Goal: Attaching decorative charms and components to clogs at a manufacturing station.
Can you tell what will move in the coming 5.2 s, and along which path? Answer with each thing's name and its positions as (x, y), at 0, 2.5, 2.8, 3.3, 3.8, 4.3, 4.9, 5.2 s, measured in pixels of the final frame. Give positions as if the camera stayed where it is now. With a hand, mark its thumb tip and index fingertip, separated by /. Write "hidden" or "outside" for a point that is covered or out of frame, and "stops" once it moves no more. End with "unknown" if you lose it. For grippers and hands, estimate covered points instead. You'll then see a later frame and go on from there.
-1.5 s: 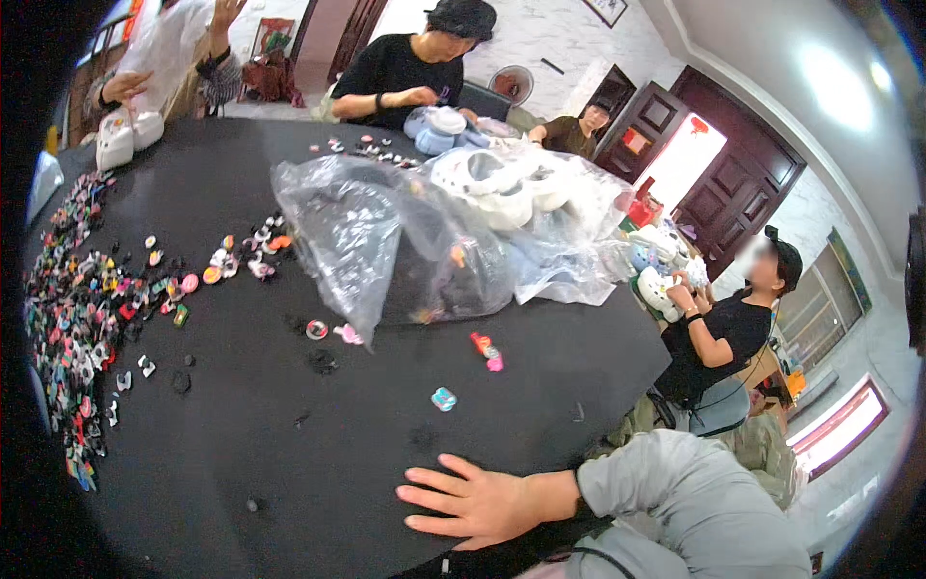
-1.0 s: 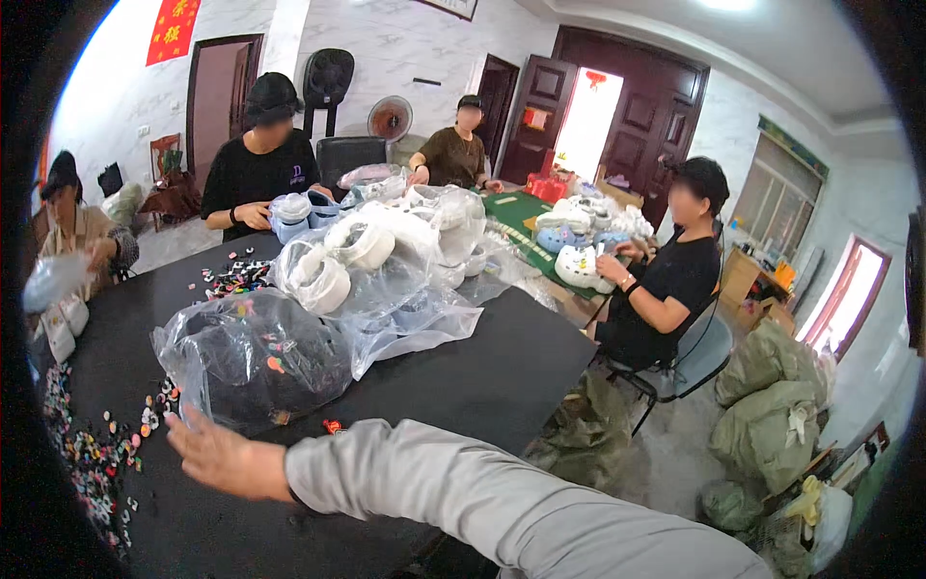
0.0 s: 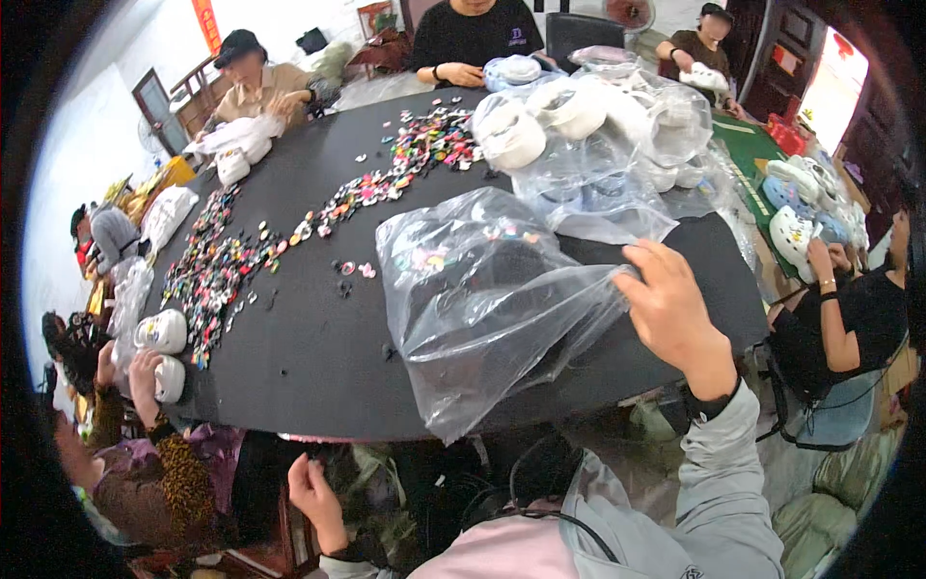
clear plastic bag: (485, 304) (495, 369) (475, 379) (326, 402) (378, 389) (372, 410) (510, 351) (579, 287)
pair of black clogs: (470, 275) (477, 380) (478, 393) (559, 307) (539, 301) (547, 300) stops
left hand: (309, 464)/(305, 456) (355, 354)/(371, 331) (322, 353)/(339, 353) (218, 445)/(213, 427) (377, 440)/(346, 415) (330, 445)/(310, 432) (475, 429)/(456, 385) (481, 402)/(479, 373)
right hand: (629, 304)/(615, 283) (532, 400)/(528, 385) (540, 415)/(539, 403) (606, 337)/(615, 326) (567, 325)/(587, 296) (555, 401)/(568, 353) (546, 381)/(531, 343) (601, 288)/(600, 283)

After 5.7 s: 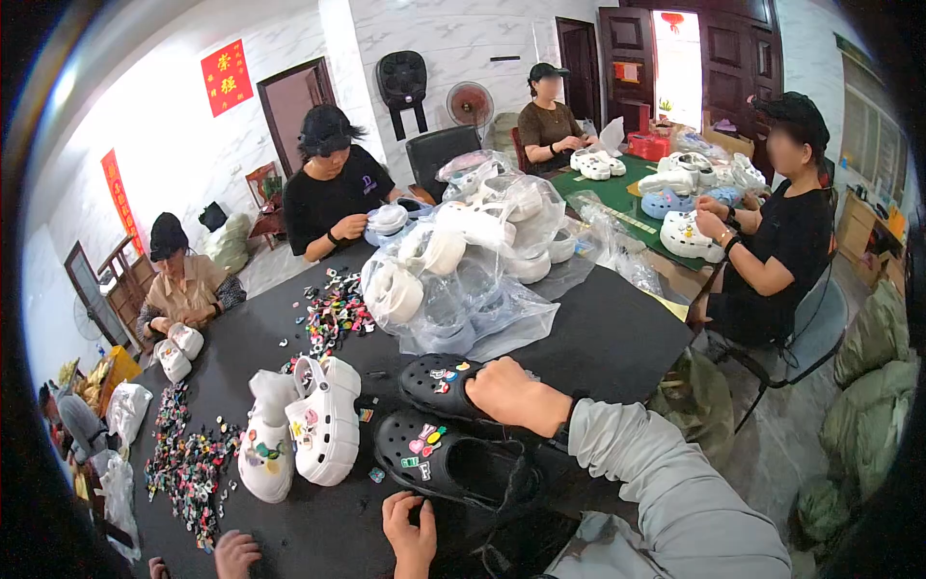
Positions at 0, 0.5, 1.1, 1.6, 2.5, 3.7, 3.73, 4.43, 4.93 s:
pair of black clogs: (453, 427) (453, 427) (443, 432) (441, 426) (472, 430) (469, 426) (469, 425) (478, 425) (483, 422)
white clog with charms: (324, 420) (324, 420) (324, 420) (324, 420) (337, 413) (310, 450) (311, 449) (301, 455) (303, 459)
left hand: (426, 506)/(418, 503) (430, 511)/(422, 507) (437, 505)/(432, 503) (437, 500)/(431, 498) (346, 435)/(325, 441) (333, 456)/(285, 431) (333, 456)/(288, 432) (335, 486)/(320, 475) (367, 499)/(358, 495)
right hand: (485, 398)/(483, 394) (505, 444)/(514, 414) (484, 438)/(484, 396) (493, 421)/(496, 394) (545, 413)/(528, 396) (551, 416)/(533, 400) (552, 415)/(533, 400) (552, 394)/(532, 393) (554, 396)/(525, 368)

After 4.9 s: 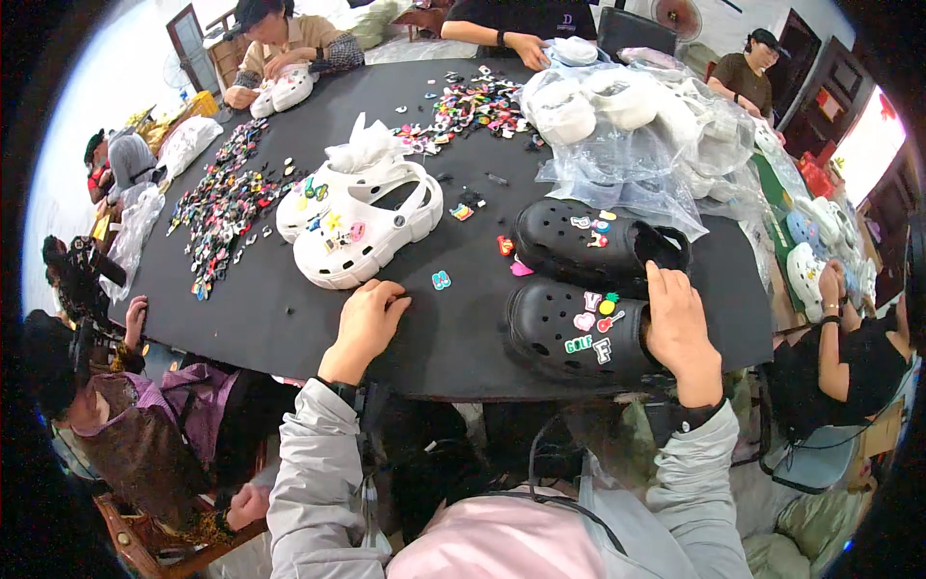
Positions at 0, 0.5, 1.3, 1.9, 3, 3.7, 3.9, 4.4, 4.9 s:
small dark charm: hidden (517, 305) (541, 325) (549, 335) hidden hidden hidden hidden (460, 299)
small red charm: (505, 245) (505, 245) (505, 245) (505, 245) (492, 251) (548, 290) (549, 292) (551, 295) (552, 304)
left hand: (408, 304)/(401, 295) (511, 303)/(512, 307) (525, 334)/(535, 327) (535, 352)/(544, 336) (492, 259)/(490, 243) (525, 303)/(536, 294) (529, 305)/(539, 298) (516, 325)/(539, 301) (513, 339)/(533, 313)

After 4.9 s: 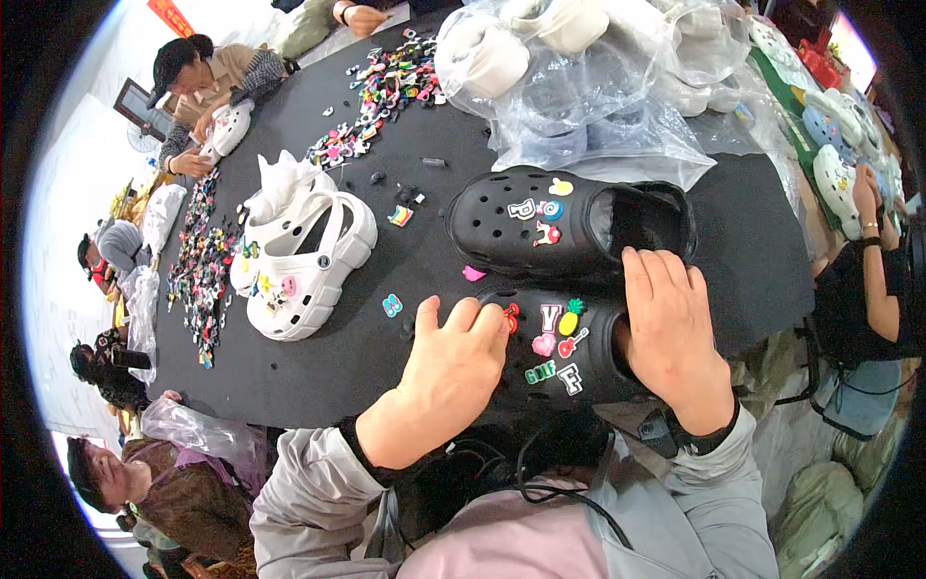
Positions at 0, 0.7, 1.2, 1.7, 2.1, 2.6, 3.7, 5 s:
small red charm: (511, 317) (504, 311) (501, 308) (503, 316) (494, 314) (498, 309) (491, 324) (501, 324)
left hand: (479, 361)/(497, 324) (496, 313)/(488, 304) (501, 323)/(497, 295) (505, 323)/(484, 305) (495, 317)/(472, 310) (495, 307)/(492, 292) (489, 315)/(473, 311) (504, 305)/(485, 301)
right hand: (635, 303)/(630, 249) (635, 286)/(625, 236) (629, 288)/(622, 239) (628, 293)/(624, 241) (623, 296)/(617, 250) (626, 290)/(620, 243) (612, 296)/(612, 250) (622, 287)/(624, 254)

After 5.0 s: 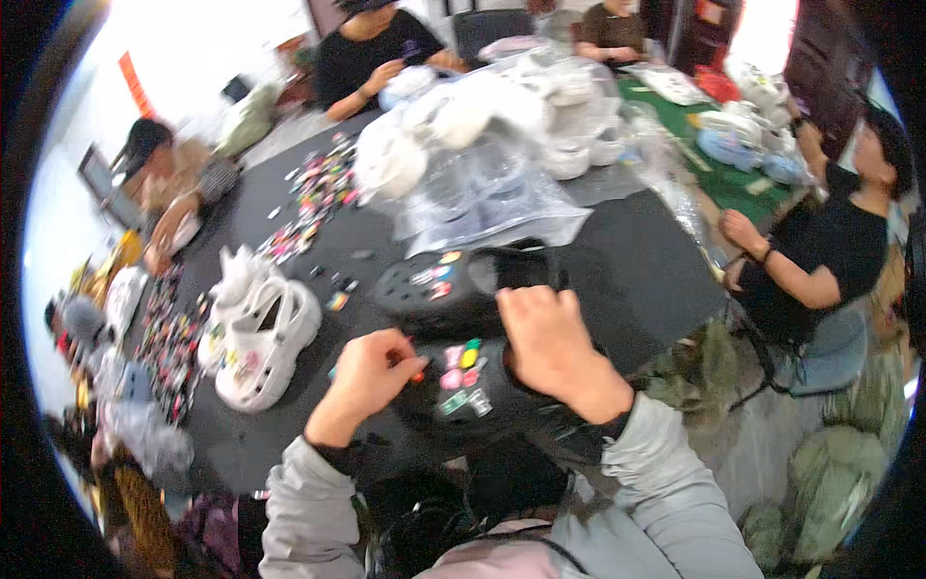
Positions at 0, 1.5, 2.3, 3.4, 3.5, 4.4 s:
left hand: (421, 363)/(406, 363) (398, 368)/(398, 365) (401, 409)/(421, 381) (404, 381)/(409, 377) (405, 381)/(410, 378) (406, 378)/(406, 370)
right hand: (514, 331)/(509, 304) (518, 331)/(502, 291) (520, 349)/(503, 301) (514, 329)/(497, 293) stops

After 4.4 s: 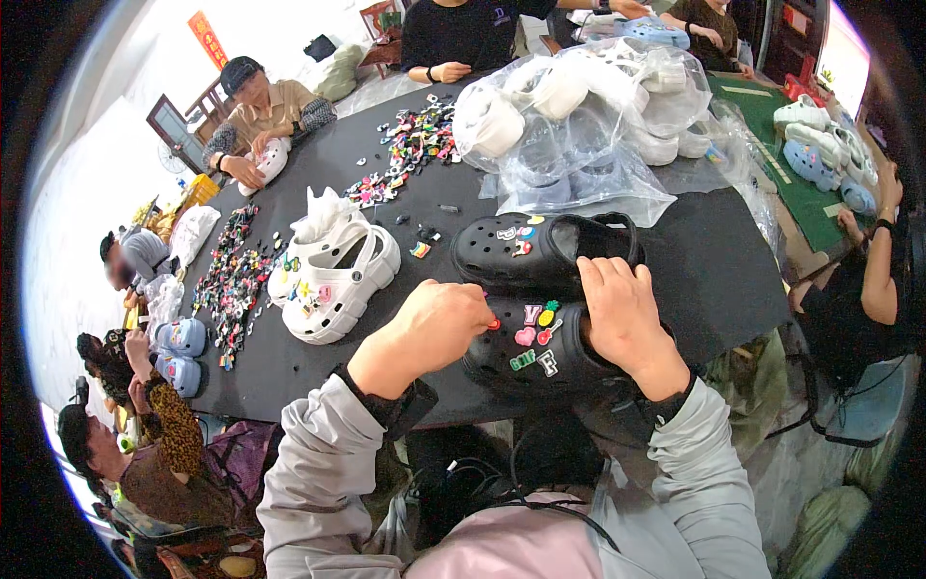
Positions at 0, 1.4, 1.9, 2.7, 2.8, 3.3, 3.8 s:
small red charm: (493, 323) (482, 305) hidden hidden hidden (481, 313) hidden
left hand: (484, 328)/(485, 321) (477, 313)/(475, 310) (490, 330)/(486, 331) (474, 311)/(471, 312) (471, 315)/(469, 313) (461, 335)/(472, 323) (502, 352)/(500, 337)
right hand: (595, 299)/(585, 262) (596, 295)/(585, 260) (589, 300)/(586, 278) (565, 317)/(563, 301) (564, 317)/(562, 301) (565, 318)/(566, 302) (589, 328)/(586, 292)

